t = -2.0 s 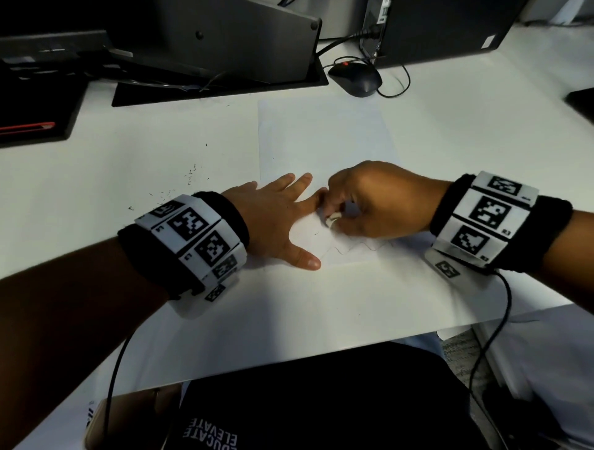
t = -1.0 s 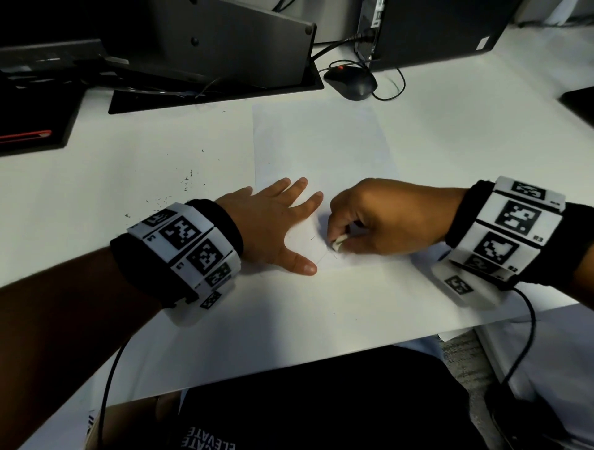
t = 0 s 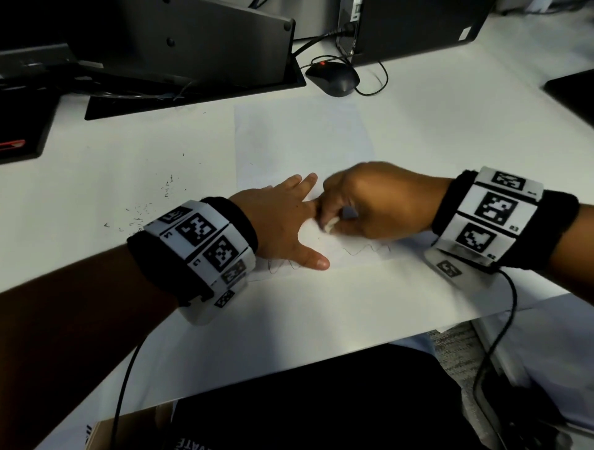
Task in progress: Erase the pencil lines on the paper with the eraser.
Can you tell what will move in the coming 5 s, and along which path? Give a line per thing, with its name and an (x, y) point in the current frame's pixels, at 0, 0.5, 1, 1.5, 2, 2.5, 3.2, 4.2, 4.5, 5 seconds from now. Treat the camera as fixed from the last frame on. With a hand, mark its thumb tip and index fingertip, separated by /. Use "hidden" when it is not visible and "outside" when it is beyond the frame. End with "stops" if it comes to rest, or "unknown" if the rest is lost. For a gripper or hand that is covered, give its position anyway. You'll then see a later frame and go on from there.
small white eraser: (330, 225) (334, 246) (340, 238) (344, 211) (346, 228) (356, 218) (359, 214) (367, 198) (371, 205) (369, 206)
left hand: (327, 263)/(327, 206) (327, 262)/(329, 206) (327, 263)/(332, 196) (330, 267)/(329, 190) (338, 267)/(341, 200) (337, 266)/(342, 191) (338, 267)/(352, 197) (336, 272)/(352, 200) (391, 303)/(378, 229) (382, 319)/(336, 236)
right hand: (329, 233)/(320, 235) (332, 247)/(323, 247) (340, 240)/(331, 239) (345, 214)/(337, 214) (348, 238)/(336, 235) (358, 230)/(347, 230) (362, 217)/(351, 216) (369, 206)/(370, 205) (370, 210)/(384, 202) (370, 210)/(382, 203)

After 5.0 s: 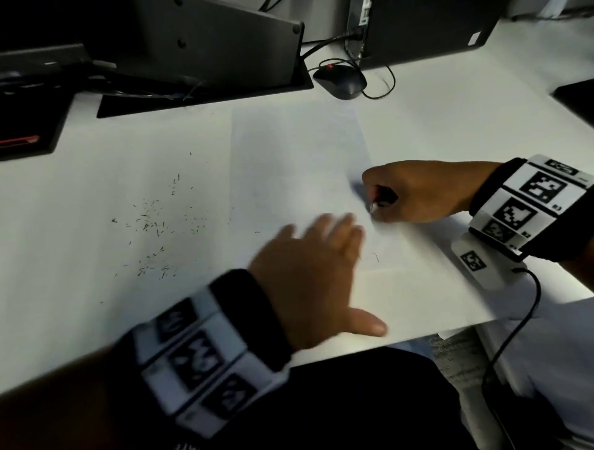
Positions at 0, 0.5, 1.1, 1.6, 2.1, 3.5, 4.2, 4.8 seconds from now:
small white eraser: (373, 208) (374, 209) (375, 211) (376, 210) (376, 210) (278, 240) (284, 250) (282, 239)
left hand: (382, 320)/(338, 237) (370, 311)/(324, 256) (300, 288)/(261, 226) (284, 291)/(247, 242) (260, 270)/(254, 197) (264, 259)/(282, 216) (263, 260)/(289, 215) (263, 259)/(288, 215)
right hand: (374, 213)/(386, 205) (373, 215)/(385, 206) (373, 216)/(387, 209) (376, 217)/(387, 208) (378, 215)/(386, 207) (280, 247)/(272, 248) (285, 254)/(278, 254) (285, 252)/(276, 252)

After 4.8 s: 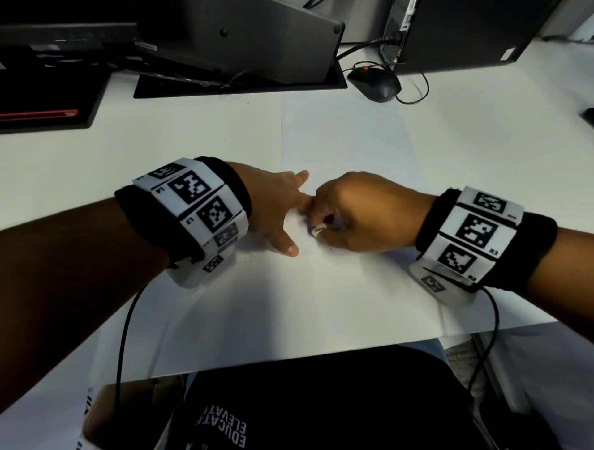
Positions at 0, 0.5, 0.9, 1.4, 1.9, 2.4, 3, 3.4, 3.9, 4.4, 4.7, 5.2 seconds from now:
small white eraser: (317, 230) (328, 227) (330, 228) (335, 240) (339, 251) (348, 223) (344, 250) (354, 224) (358, 227) (361, 228) (364, 227) (368, 241)
left hand: (294, 249)/(318, 208) (295, 250)/(326, 200) (311, 248)/(328, 201) (311, 247)/(333, 209) (310, 250)/(342, 206) (326, 249)/(347, 205) (328, 251)/(342, 221) (327, 250)/(349, 213) (328, 251)/(355, 211) (341, 251)/(356, 213) (339, 252)/(358, 217) (338, 251)/(363, 213)
right hand: (320, 243)/(310, 243) (330, 233)/(324, 238) (335, 236)/(328, 238) (337, 244)/(326, 245) (342, 252)/(329, 252) (351, 225)/(341, 225) (351, 253)/(339, 254) (356, 240)/(342, 238) (359, 242)/(347, 239) (364, 238)/(356, 236) (366, 241)/(354, 238) (373, 248)/(360, 247)

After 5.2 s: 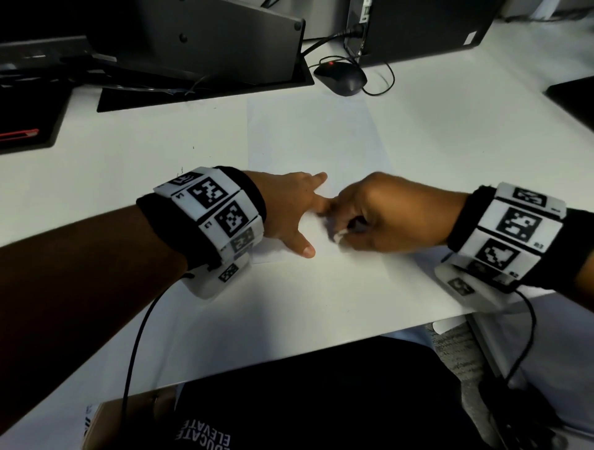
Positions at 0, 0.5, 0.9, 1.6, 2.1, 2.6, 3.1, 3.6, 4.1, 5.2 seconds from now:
small white eraser: (339, 237) (341, 241) (344, 226) (343, 245) (349, 238) (353, 220) (362, 221) (355, 249) (367, 217) (373, 230)
left hand: (312, 249)/(336, 208) (311, 251)/(342, 200) (319, 249)/(338, 207) (317, 253)/(342, 211) (315, 254)/(347, 203) (336, 243)/(348, 209) (333, 247)/(354, 204) (330, 250)/(356, 202) (351, 249)/(363, 203) (348, 252)/(368, 204)
right hand: (344, 243)/(332, 243) (344, 241)/(336, 243) (346, 235)/(344, 238) (351, 244)/(338, 245) (352, 242)/(342, 243) (356, 230)/(345, 228) (363, 237)/(350, 233) (361, 252)/(349, 252) (369, 221)/(361, 221) (376, 239)/(367, 236)

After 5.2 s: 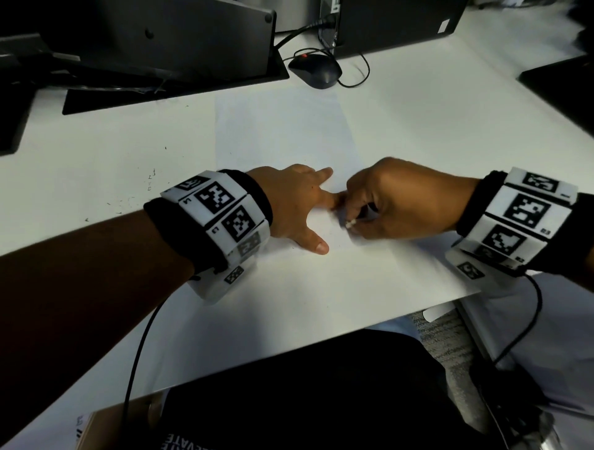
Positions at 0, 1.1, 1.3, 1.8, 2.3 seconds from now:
small white eraser: (350, 224) (357, 214) (359, 222) (358, 218) (356, 203)
left hand: (326, 246)/(346, 197) (340, 244)/(350, 194) stops
right hand: (353, 232)/(344, 229) (361, 227)/(350, 226) (362, 229)/(353, 228) (361, 227)/(354, 225) (360, 216)/(350, 212)

